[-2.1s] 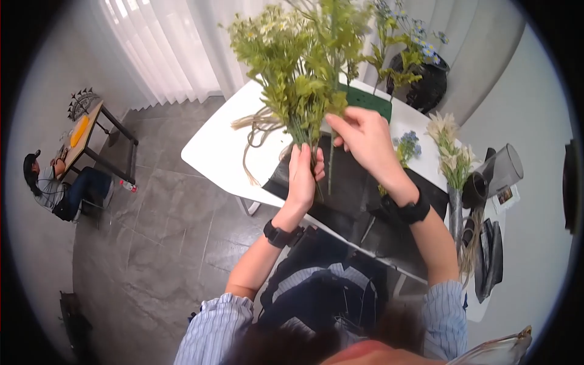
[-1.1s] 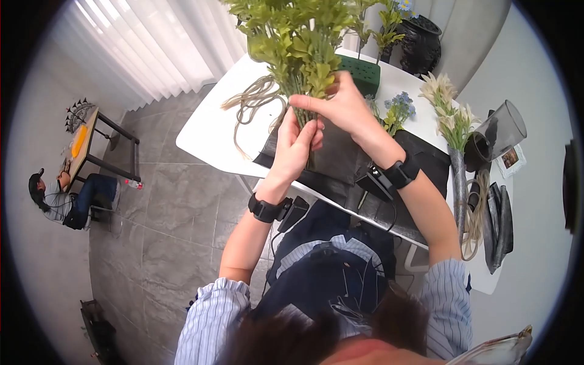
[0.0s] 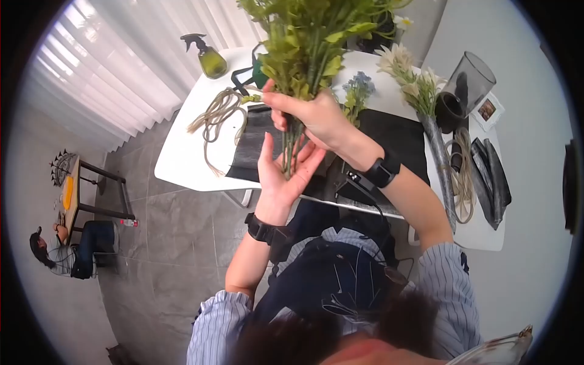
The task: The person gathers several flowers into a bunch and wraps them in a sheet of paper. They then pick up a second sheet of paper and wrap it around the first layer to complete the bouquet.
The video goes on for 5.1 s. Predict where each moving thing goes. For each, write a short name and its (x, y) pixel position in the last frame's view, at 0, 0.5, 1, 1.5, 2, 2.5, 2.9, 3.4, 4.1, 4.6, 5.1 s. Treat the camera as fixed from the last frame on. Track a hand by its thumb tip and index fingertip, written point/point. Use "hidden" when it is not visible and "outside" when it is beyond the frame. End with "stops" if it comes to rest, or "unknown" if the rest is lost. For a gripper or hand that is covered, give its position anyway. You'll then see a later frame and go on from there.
bunch of white daisies: (303, 55) (324, 56) (317, 74) (344, 35) (308, 60) (204, 105) (185, 119) (235, 87) (249, 75) (260, 74) (264, 80)
blue flower stem: (355, 102) (355, 102) (355, 102) (355, 102) (355, 102) (350, 116) (353, 108) (357, 65) (357, 70) (343, 112) (343, 112)
left hand: (266, 135)/(305, 133) (223, 131)/(285, 111) (203, 127)/(238, 89) (290, 119)/(265, 86) (298, 147)/(299, 142) (247, 163)/(246, 176) (234, 169)/(235, 180) (268, 153)/(264, 166) (271, 123)/(269, 144) (288, 108)/(289, 126) (296, 103)/(299, 128)
right hand: (266, 96)/(266, 91) (296, 80)/(295, 86) (282, 132)/(291, 112) (308, 68)/(310, 82) (275, 131)/(279, 118) (345, 133)/(362, 135) (349, 126)/(356, 130) (344, 103)/(346, 99) (345, 97)/(348, 97) (311, 161)/(310, 160) (301, 175)/(302, 177)

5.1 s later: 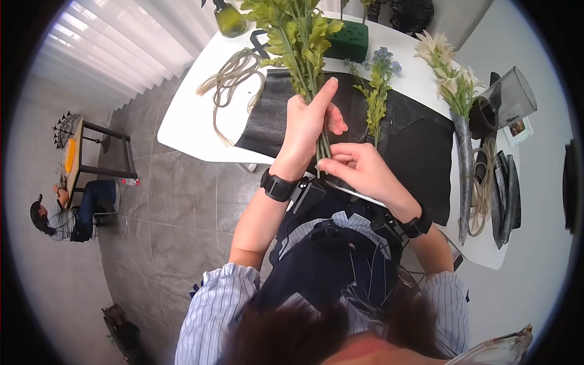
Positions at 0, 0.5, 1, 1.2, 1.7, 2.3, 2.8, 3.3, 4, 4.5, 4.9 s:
bunch of white daisies: (297, 46) (290, 27) (289, 48) (288, 55) (281, 63) (280, 66) (263, 57) (244, 56) (271, 63) (263, 66) (263, 74)
blue flower stem: (377, 100) (377, 100) (378, 92) (363, 81) (331, 67) (323, 56) (298, 30) (272, 25) (309, 41) (299, 41) (306, 51)
left hand: (334, 79)/(333, 109) (317, 89)/(311, 115) (318, 104)/(324, 113) (320, 104)/(328, 113) (316, 116)/(330, 116) (317, 130)/(328, 132) (308, 127)/(314, 123) (293, 119)/(300, 115) (309, 129)/(314, 128) (302, 130)/(307, 131) (305, 132)/(305, 134)
right hand: (326, 162)/(326, 163) (355, 124)/(367, 129) (369, 115)/(377, 121) (357, 110)/(356, 109) (326, 89)/(329, 86) (320, 104)/(326, 99) unknown

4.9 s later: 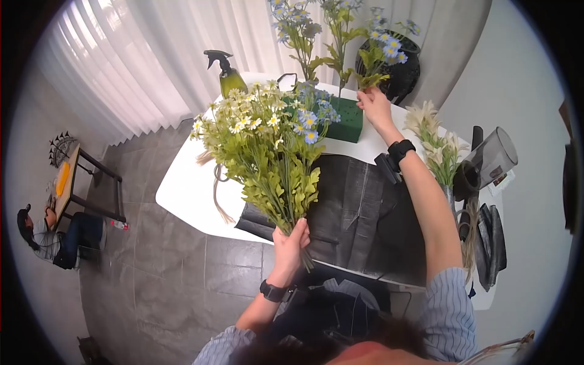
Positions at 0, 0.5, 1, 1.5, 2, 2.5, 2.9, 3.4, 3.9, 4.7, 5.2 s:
bunch of white daisies: (267, 160) (262, 155) (251, 152) (247, 156) (265, 155) (268, 147) (269, 146) (256, 149) (276, 158) (338, 159) (381, 169)
blue flower stem: (308, 141) (305, 129) (349, 136) (401, 126) (317, 155) (353, 136) (360, 136) (403, 150) (394, 150) (414, 172) (414, 172)
left hand: (304, 219)/(304, 221) (300, 217)/(301, 212) (296, 216)/(299, 210) (293, 214)/(294, 204) (306, 206)/(309, 196) (306, 209)/(303, 194) (308, 211)/(304, 196) (303, 212)/(302, 201) (306, 222)/(312, 214) (347, 235)/(342, 234) (360, 246)/(357, 243)
right hand: (359, 93)/(362, 91) (342, 134)/(340, 129) (329, 177)/(330, 174) (377, 142)/(374, 141) (311, 182)/(309, 182) (330, 175)/(330, 169) (333, 176)/(336, 167) (379, 167)/(382, 166) (391, 157)/(394, 154) (345, 198)/(355, 196) (355, 209)/(352, 191)

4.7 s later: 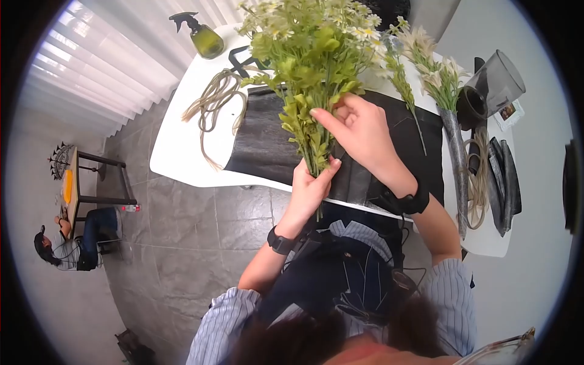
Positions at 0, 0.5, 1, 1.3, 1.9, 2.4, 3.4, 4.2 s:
bunch of white daisies: (310, 78) (362, 82) (445, 100) (478, 113) (507, 122) (466, 94) (421, 90) (427, 78)
blue flower stem: (400, 80) (400, 80) (400, 80) (400, 80) (399, 67) (378, 58) (392, 86) (395, 78)
left hand: (336, 162)/(332, 162) (354, 174)/(350, 171) (285, 116)/(344, 111) (342, 122)/(348, 93) (410, 96)/(405, 81) (374, 83)/(367, 72) (381, 110)/(377, 101) (372, 111)/(374, 103)
right hand: (321, 116)/(335, 114) (334, 126)/(331, 109) (429, 107)/(422, 100) (454, 119)/(446, 100) (476, 142)/(473, 124) (437, 109)/(430, 103) (405, 86)/(397, 81) (399, 87)/(392, 80)

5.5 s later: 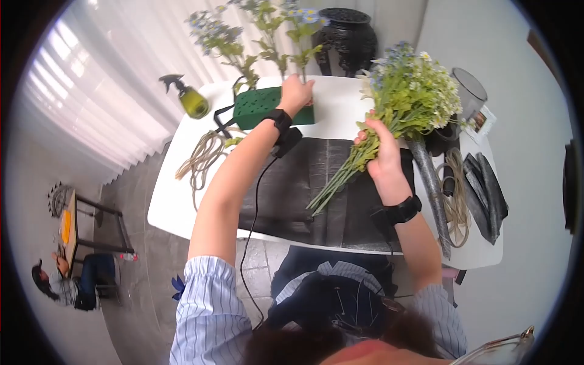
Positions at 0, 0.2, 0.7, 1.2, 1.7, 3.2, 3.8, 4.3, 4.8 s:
bunch of white daisies: (400, 109) (405, 106) (388, 106) (377, 106) (386, 105) (371, 96) (194, 94) (159, 103) (201, 94)
blue flower stem: (303, 46) (306, 37) (360, 90) (360, 97) hidden hidden hidden hidden hidden
blue flower stem: (270, 41) (270, 41) (270, 41) (270, 41) (274, 26) hidden hidden hidden hidden
blue flower stem: (228, 50) (228, 50) (228, 50) (228, 50) (228, 50) (228, 50) (242, 26) (258, 1) (246, 60)
left hand: (311, 82)/(299, 77) (307, 71)/(306, 75) (331, 136)/(325, 142) (327, 145)/(327, 147) (288, 56)/(281, 61) (329, 163)/(312, 129) (234, 164)/(234, 161) (204, 144)/(204, 144) (250, 134)/(254, 127)
right hand: (369, 119)/(369, 113) (371, 121)/(372, 114) (360, 111)/(351, 110) (355, 113)/(351, 112) (362, 114)/(360, 113) (342, 110)/(336, 108) (252, 90)/(257, 64) (226, 33)/(232, 41) (229, 92)/(254, 103)

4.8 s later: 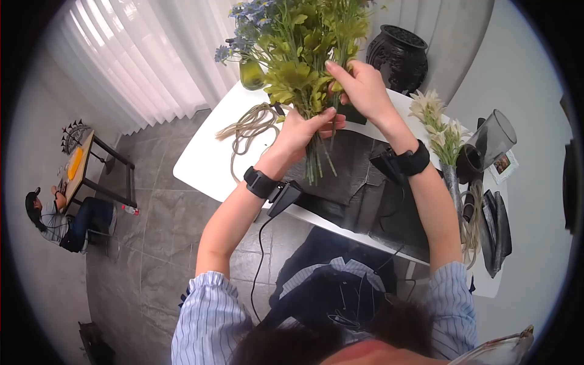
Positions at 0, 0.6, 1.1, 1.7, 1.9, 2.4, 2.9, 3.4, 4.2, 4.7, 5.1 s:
bunch of white daisies: (297, 59) (334, 52) (401, 62) (430, 113) (435, 119) (392, 135) (404, 127) (349, 104) (397, 138) (388, 141) (393, 142)
left hand: (333, 109)/(334, 105) (349, 131)/(346, 120) (365, 142)/(362, 130) (412, 160)/(402, 152) (361, 193)/(357, 164) (354, 205)/(347, 182) (394, 190)/(381, 147) (359, 199)/(351, 184) (405, 187)/(391, 188) (381, 195)/(377, 196) (392, 186)/(388, 174)
right hand: (329, 65)/(342, 84) (352, 96)/(350, 91) (363, 118)/(373, 90) (415, 105)/(415, 105) (418, 119)/(417, 119) (377, 140)/(377, 143) (391, 126)/(403, 113) (378, 171)/(412, 130) (389, 116)/(396, 109) (377, 129)/(380, 130) (380, 148)/(392, 126)

